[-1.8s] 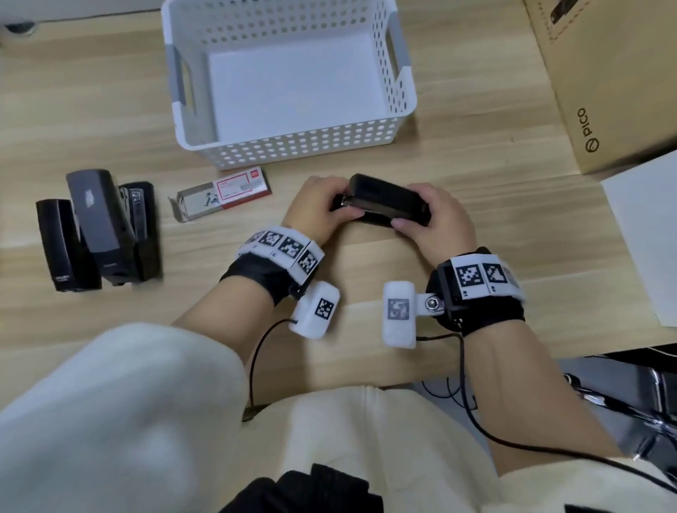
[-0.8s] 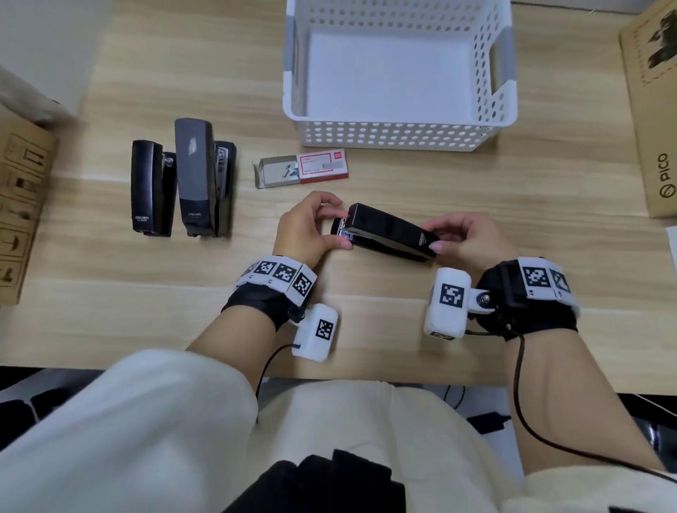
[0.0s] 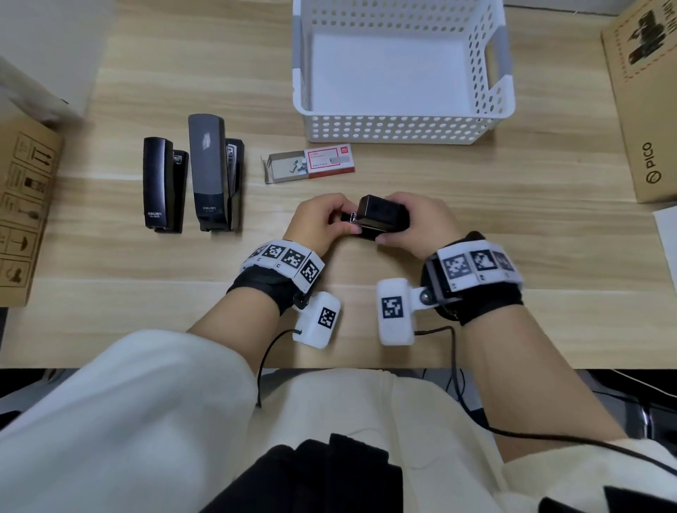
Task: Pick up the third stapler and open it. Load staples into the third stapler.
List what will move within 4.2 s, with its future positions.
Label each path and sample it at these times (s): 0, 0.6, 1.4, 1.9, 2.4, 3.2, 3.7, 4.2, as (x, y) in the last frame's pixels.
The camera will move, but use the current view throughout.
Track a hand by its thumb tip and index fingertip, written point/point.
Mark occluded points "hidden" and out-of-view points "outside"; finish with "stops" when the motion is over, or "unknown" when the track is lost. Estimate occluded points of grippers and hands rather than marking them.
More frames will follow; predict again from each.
red and white staple box: (311, 163) (311, 163) (327, 163) (336, 178) (336, 179) (345, 178) stops
short silver staple strip: hidden hidden hidden hidden (302, 186) (323, 179) (336, 176) (306, 194)
left hand: (357, 230)/(359, 215) (328, 226)/(324, 213) (321, 179)/(309, 152) (333, 200)/(322, 162) (306, 187)/(307, 177) (317, 182)/(322, 174) (337, 190)/(346, 169) (327, 201)/(331, 183)
right hand: (378, 243)/(378, 212) (409, 238)/(396, 217) stops

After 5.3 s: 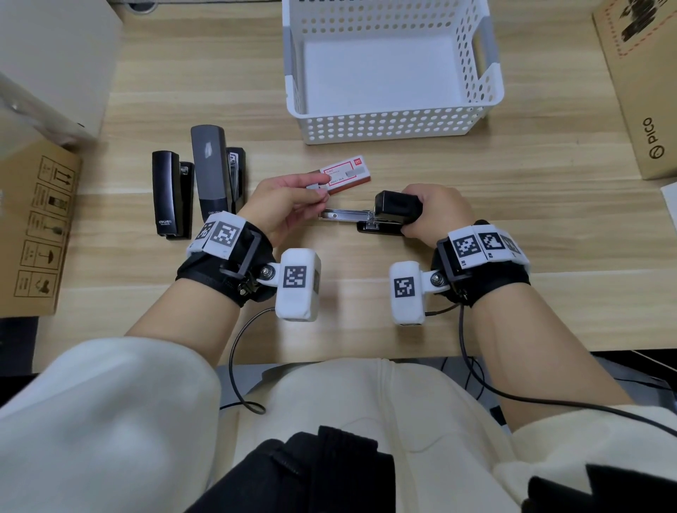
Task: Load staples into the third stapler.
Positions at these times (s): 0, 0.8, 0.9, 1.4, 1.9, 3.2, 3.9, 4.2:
short silver staple strip: (316, 187) (315, 174) (318, 178) (324, 178) (316, 181) (331, 213) stops
left hand: (324, 197)/(330, 179) (308, 174)/(318, 182) (312, 175)/(321, 185) (319, 176)/(329, 181) (313, 164)/(324, 171) (331, 214)/(336, 209) (328, 213)/(325, 187) (291, 179)/(292, 175)

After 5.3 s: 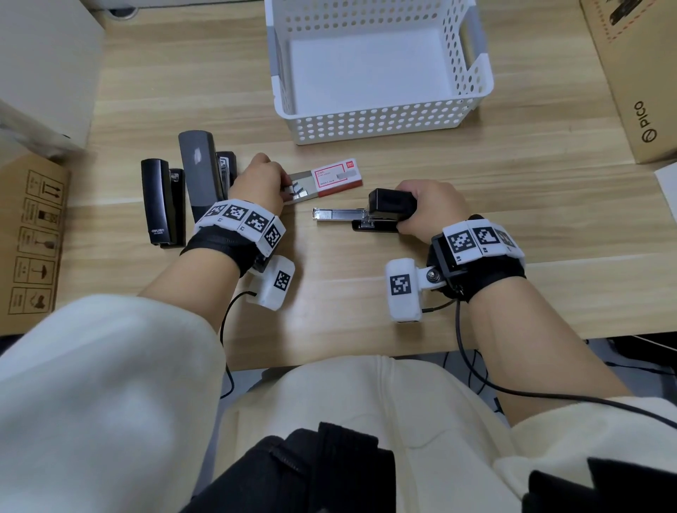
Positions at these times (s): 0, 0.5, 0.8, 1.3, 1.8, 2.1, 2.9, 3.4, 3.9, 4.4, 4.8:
short silver staple strip: (295, 189) (292, 177) (299, 172) (300, 177) (295, 181) (292, 176) (307, 174) (291, 176) (291, 180) (300, 178) (345, 191)
left hand: (282, 193)/(287, 186) (280, 178)/(288, 167) (299, 180)/(300, 170) (295, 185)/(301, 172) (282, 192)/(293, 172) (299, 182)/(298, 170) (301, 171)/(308, 172) (290, 181)/(301, 173) (284, 180)/(294, 170) (297, 183)/(307, 173) (322, 182)/(326, 178)

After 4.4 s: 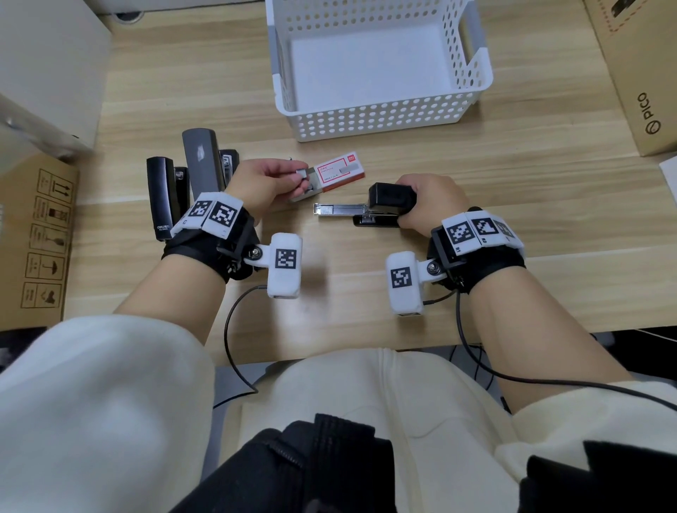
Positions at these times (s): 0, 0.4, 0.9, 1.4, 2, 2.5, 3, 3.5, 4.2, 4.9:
short silver staple strip: (301, 173) (345, 186) (354, 207) (358, 210) (343, 209) (344, 211) (336, 174) (336, 186) (331, 175) (330, 172)
left hand: (299, 179)/(308, 169) (323, 177)/(326, 173) (351, 210)/(355, 202) (356, 207)/(356, 204) (340, 204)/(344, 198) (344, 215)/(340, 204) (339, 191)/(348, 176) (342, 199)/(342, 180) (333, 175)/(343, 175) (324, 164)/(338, 166)

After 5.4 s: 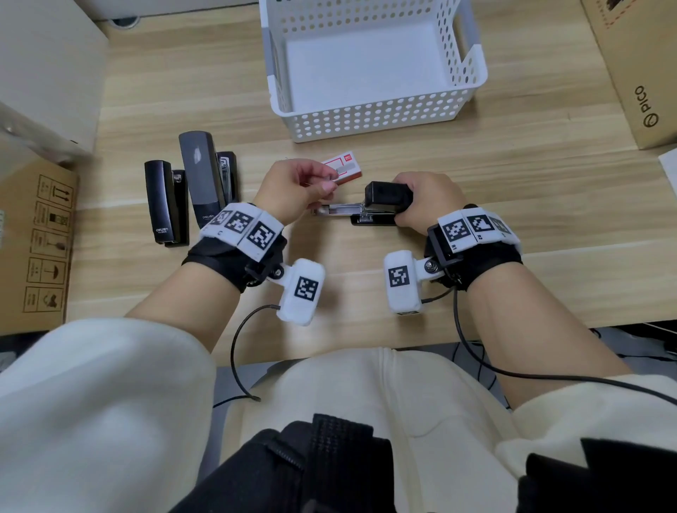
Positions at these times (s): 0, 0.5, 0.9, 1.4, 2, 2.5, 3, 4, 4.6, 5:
red and white staple box: (338, 169) (338, 169) (338, 169) (338, 169) (338, 169) (338, 169) (338, 169) (325, 177) (326, 177) (336, 171)
short silver staple strip: (331, 182) (333, 203) (334, 207) (336, 208) (331, 211) (327, 210) (327, 210) (327, 210) (327, 210) hidden
short silver staple strip: hidden hidden hidden hidden hidden (300, 186) (300, 186) (302, 185) (302, 183) (339, 178)
left hand: (329, 185)/(335, 178) (338, 209)/(336, 194) (338, 212)/(340, 200) (339, 211)/(342, 201) (337, 225)/(346, 203) (282, 170)/(286, 162) (292, 189)/(295, 179) (297, 188)/(299, 185) (301, 175)/(297, 179) (337, 175)/(333, 169)

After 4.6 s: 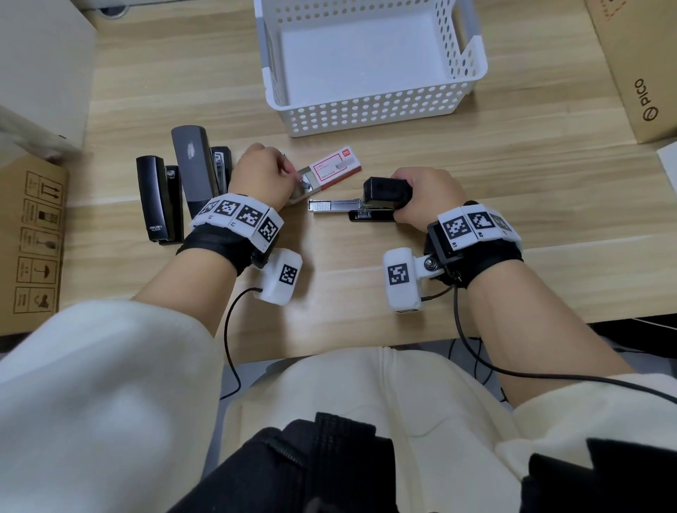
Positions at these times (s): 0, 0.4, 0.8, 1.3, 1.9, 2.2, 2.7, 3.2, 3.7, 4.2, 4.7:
short silver staple strip: (299, 179) (337, 173) (341, 178) (343, 184) (332, 190) (337, 203) (343, 205) (333, 207) stops
left hand: (299, 171)/(294, 175) (335, 171)/(331, 165) (333, 186)/(347, 170) (335, 192)/(346, 175) (336, 196)/(336, 182) (340, 210)/(343, 193) (342, 203)/(347, 196) (332, 220)/(350, 203) (285, 170)/(297, 163) (275, 158)/(280, 144) (273, 165)/(282, 163)

